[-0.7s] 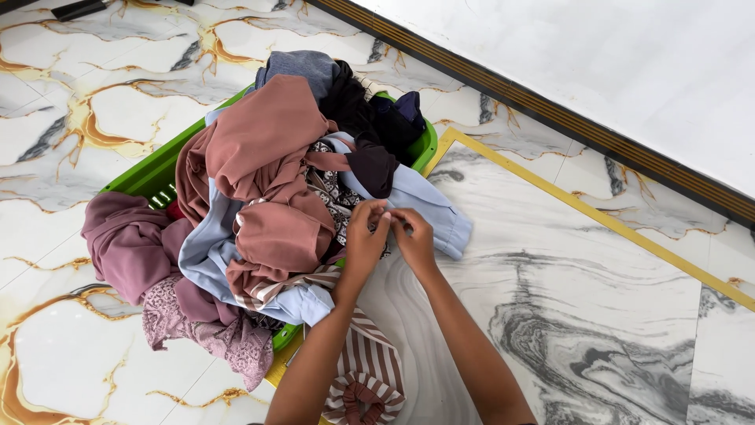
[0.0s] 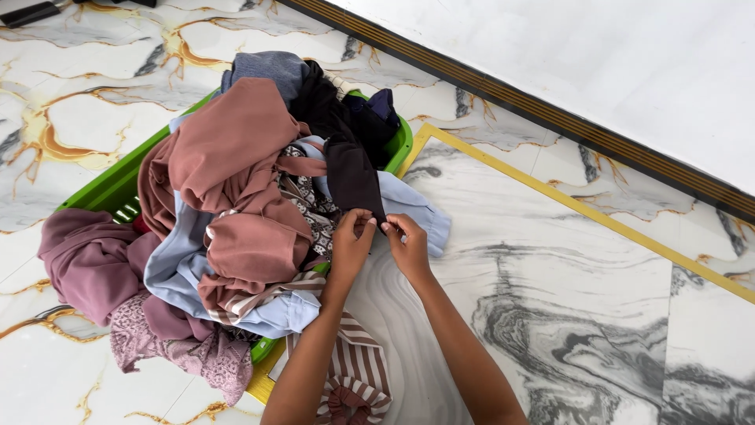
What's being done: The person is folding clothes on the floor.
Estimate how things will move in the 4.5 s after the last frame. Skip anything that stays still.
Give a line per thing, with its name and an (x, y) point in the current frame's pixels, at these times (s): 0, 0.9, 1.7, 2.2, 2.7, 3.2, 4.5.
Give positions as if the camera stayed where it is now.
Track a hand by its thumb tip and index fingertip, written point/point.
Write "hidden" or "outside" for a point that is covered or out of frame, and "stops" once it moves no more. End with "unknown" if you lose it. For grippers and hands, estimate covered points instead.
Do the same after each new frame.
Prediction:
black head scarf: (348, 165) (384, 191) (392, 204) (430, 219) (457, 250) (459, 247) (515, 324)
left hand: (373, 220)/(370, 214) (424, 281)/(418, 273) (461, 331)/(461, 319) (460, 297)/(458, 289) (467, 292)/(465, 277) (483, 329)/(487, 316) (436, 281)/(434, 277)
right hand: (384, 223)/(385, 219) (444, 324)/(445, 322) (443, 276)/(441, 282) (499, 338)/(495, 342) (522, 382)/(527, 388) (501, 317)/(512, 321) (578, 368)/(582, 369)

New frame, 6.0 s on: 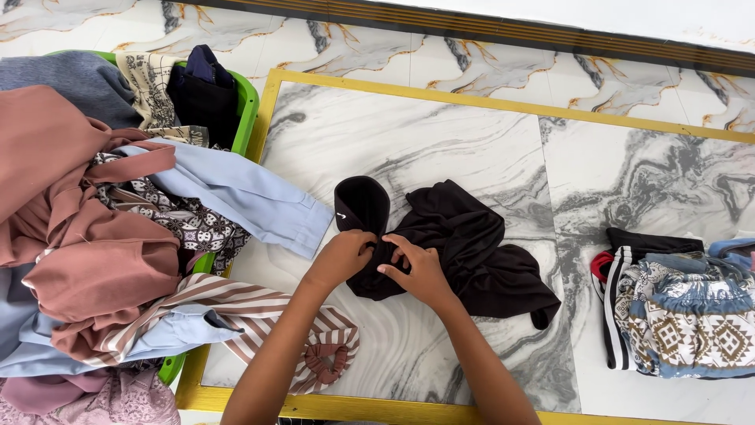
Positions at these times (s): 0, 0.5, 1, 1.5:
left hand: (371, 251)/(375, 242) (355, 246)/(350, 235) (350, 244)/(353, 236) (326, 238)/(327, 229)
right hand: (380, 269)/(385, 242) (359, 264)/(372, 252) (386, 242)/(392, 243) (448, 228)/(447, 229)

